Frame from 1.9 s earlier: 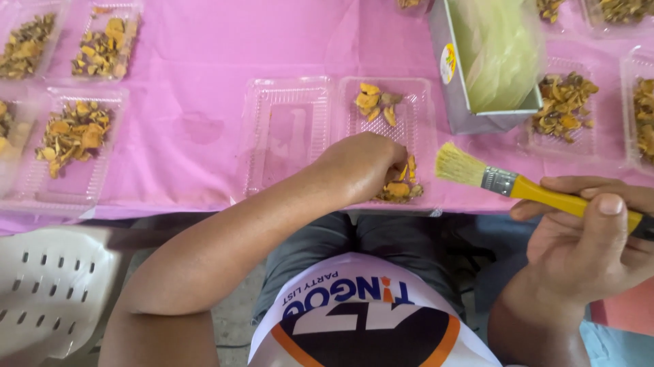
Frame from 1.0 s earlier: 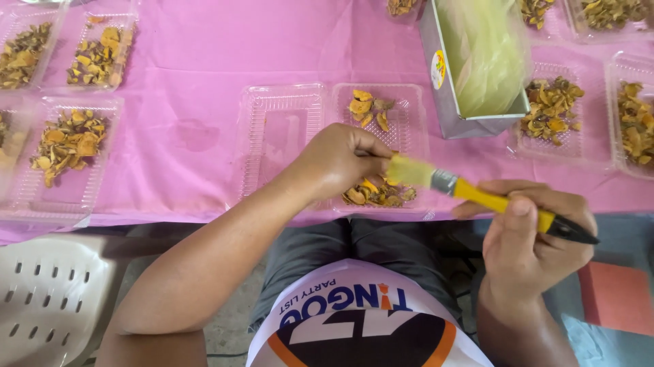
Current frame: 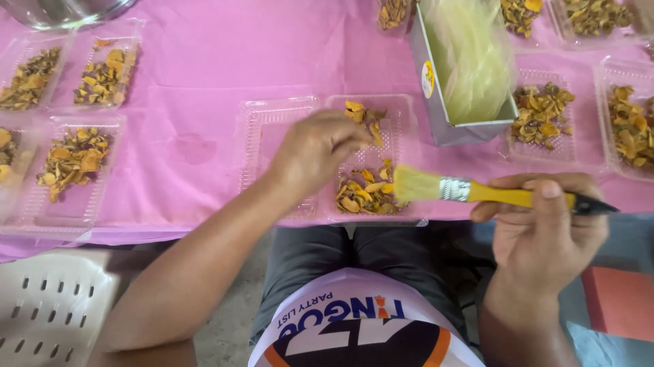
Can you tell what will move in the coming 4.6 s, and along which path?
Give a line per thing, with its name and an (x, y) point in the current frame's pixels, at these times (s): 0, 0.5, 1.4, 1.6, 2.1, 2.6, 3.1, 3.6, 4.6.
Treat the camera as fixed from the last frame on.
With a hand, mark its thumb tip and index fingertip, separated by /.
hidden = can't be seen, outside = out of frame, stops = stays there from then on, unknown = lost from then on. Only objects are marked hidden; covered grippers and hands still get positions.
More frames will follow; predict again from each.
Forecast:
yellow-handled paintbrush: (496, 195) (522, 196) (510, 195) (492, 205) (461, 214) (490, 200) (535, 198) (524, 200) (455, 196)
narrow dried turmeric slice: hidden hidden hidden (387, 169) (388, 158) (376, 150) (373, 128) (369, 108) (369, 108)
left hand: (367, 140)/(368, 148) (360, 136)/(358, 133) (346, 188)/(360, 193) (365, 169)/(391, 167) (384, 162)/(392, 138) (372, 152)/(383, 124) (367, 115)/(376, 119) (372, 178)/(375, 181) (376, 156)/(384, 156)
right hand: (544, 181)/(535, 187) (591, 195)/(577, 196) (583, 197)/(552, 200) (547, 197)/(541, 196) (507, 201)/(498, 201) (549, 187)/(542, 188) (614, 208)/(574, 206) (601, 212)/(567, 207) (493, 184)/(491, 183)

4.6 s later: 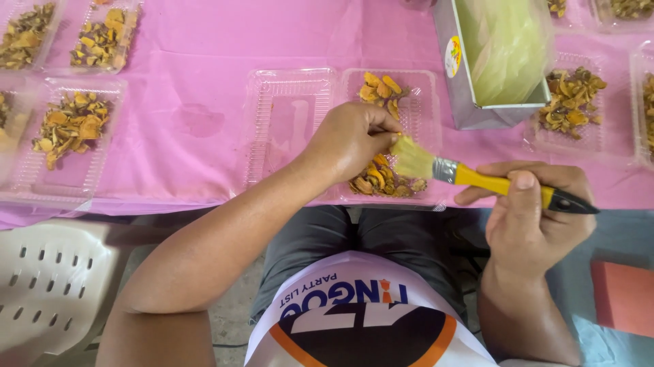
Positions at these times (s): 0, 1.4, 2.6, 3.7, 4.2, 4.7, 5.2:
yellow-handled paintbrush: (482, 181) (518, 153) (556, 190) (500, 187) (555, 179) (559, 186) (552, 186)
small dried turmeric slice: hidden hidden hidden (409, 141) (394, 98) hidden hidden
left hand: (396, 136)/(404, 137) (393, 130)/(395, 55) (389, 145)/(393, 151) (411, 144)/(401, 141) (396, 95)/(394, 100) (389, 144)/(390, 145) (388, 163)/(396, 166)
right hand: (527, 170)/(522, 170) (563, 155)/(551, 153) (641, 195)/(619, 189) (568, 189)/(554, 183) (634, 196)/(601, 181) (643, 207)/(616, 194) (634, 205)/(603, 195)

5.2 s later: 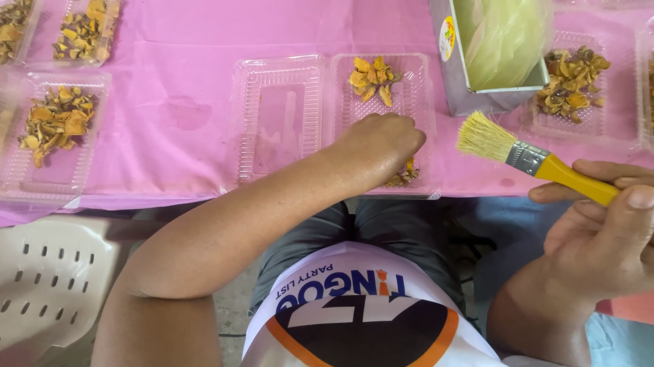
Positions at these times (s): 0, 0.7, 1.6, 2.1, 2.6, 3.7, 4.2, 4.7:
yellow-handled paintbrush: (558, 171) (557, 174) (562, 175) (562, 174) (504, 182) (556, 175) (544, 179) (497, 191)
open clear plastic clamshell container: (327, 122) (327, 122) (341, 130) stops
left hand: (387, 151)/(395, 154) (394, 139)/(397, 142) (403, 164)/(411, 168) (408, 162)/(415, 162) (403, 116)/(402, 125) (369, 109)/(376, 115) (360, 148)/(363, 160) (397, 144)/(405, 150)
right hand: (646, 190)/(613, 180) (646, 191)/(615, 182) (647, 195)/(616, 185) (648, 193)/(621, 184) (560, 171)/(546, 173) (642, 190)/(609, 183) (628, 190)/(599, 187) (560, 197)/(555, 186)

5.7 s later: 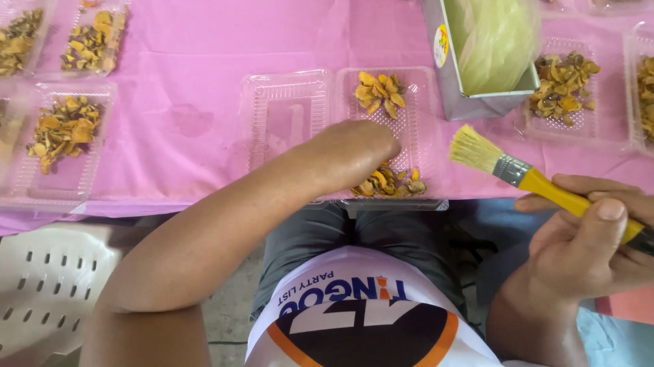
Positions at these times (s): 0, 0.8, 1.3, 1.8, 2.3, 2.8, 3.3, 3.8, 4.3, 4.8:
yellow-handled paintbrush: (542, 186) (511, 193) (583, 152) (562, 177) (567, 179) (556, 181) (550, 183) (525, 189) (534, 168) (571, 170)
long dried turmeric slice: hidden hidden hidden hidden hidden hidden hidden (405, 159) (410, 163) (398, 92)
left hand: (367, 157)/(368, 154) (402, 153)/(411, 148) (406, 147)/(413, 147) (387, 105)/(379, 120) (374, 188)/(384, 196) (353, 174)/(361, 191) (361, 173)/(370, 183) (409, 147)/(413, 147) (411, 151)/(415, 153) (401, 80)/(393, 93)
right hand: (617, 200)/(599, 191) (575, 217)/(574, 203) (649, 201)/(622, 164) (642, 209)/(610, 185) (636, 213)/(597, 180) (628, 214)/(581, 190) (630, 215)/(593, 197) (593, 214)/(581, 206) (597, 191)/(595, 178) outside/(617, 183)

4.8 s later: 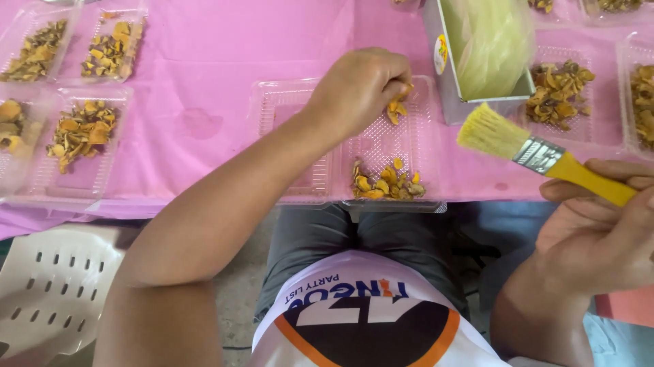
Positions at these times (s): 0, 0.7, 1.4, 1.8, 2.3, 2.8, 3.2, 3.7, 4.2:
yellow-handled paintbrush: (570, 170) (541, 182) (502, 187) (537, 186) (561, 186) (543, 186) (544, 183) (514, 187) (580, 165)
long dried turmeric slice: (402, 96) (382, 89) (382, 89) (382, 89) (382, 89) (382, 89) (382, 89) (382, 89) hidden
rounded dried turmeric slice: hidden hidden hidden hidden hidden hidden (407, 163) (411, 149) (398, 95)
left hand: (405, 85)/(396, 97) (369, 164)/(373, 168) (405, 143)/(412, 148) (408, 128)/(408, 132) (387, 99)/(387, 99) (375, 170)/(379, 170) (379, 161)/(385, 165) (402, 153)/(408, 150) (395, 100)/(391, 110)
right hand: (653, 189)/(615, 183) (624, 193)/(584, 193) (556, 187)/(557, 183) (619, 182)/(592, 185) (643, 201)/(603, 198) (625, 199)/(579, 201) (624, 196)/(585, 192) (577, 199)/(582, 188) outside/(613, 182)

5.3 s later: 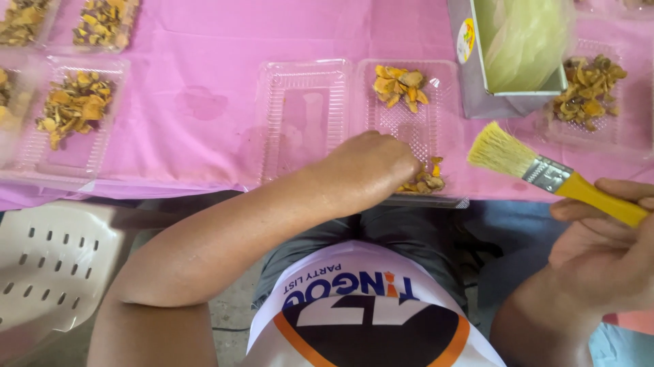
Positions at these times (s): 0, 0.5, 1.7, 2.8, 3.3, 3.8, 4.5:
yellow-handled paintbrush: (579, 189) (577, 193) (569, 197) (552, 198) (545, 184) (587, 193) (575, 192)
small dried turmeric slice: hidden hidden hidden (424, 159) (441, 151) hidden hidden
left hand: (374, 175)/(377, 186) (402, 160)/(397, 171) (396, 81)/(389, 84) (407, 155)/(422, 162) (436, 149)/(440, 147) (412, 81)/(420, 81) (414, 178)/(415, 183)
right hand: outside/(620, 202) outside/(623, 213) (651, 202)/(634, 200) (631, 225)/(598, 216) (601, 211)/(574, 190) outside/(620, 218) (652, 223)/(609, 224)

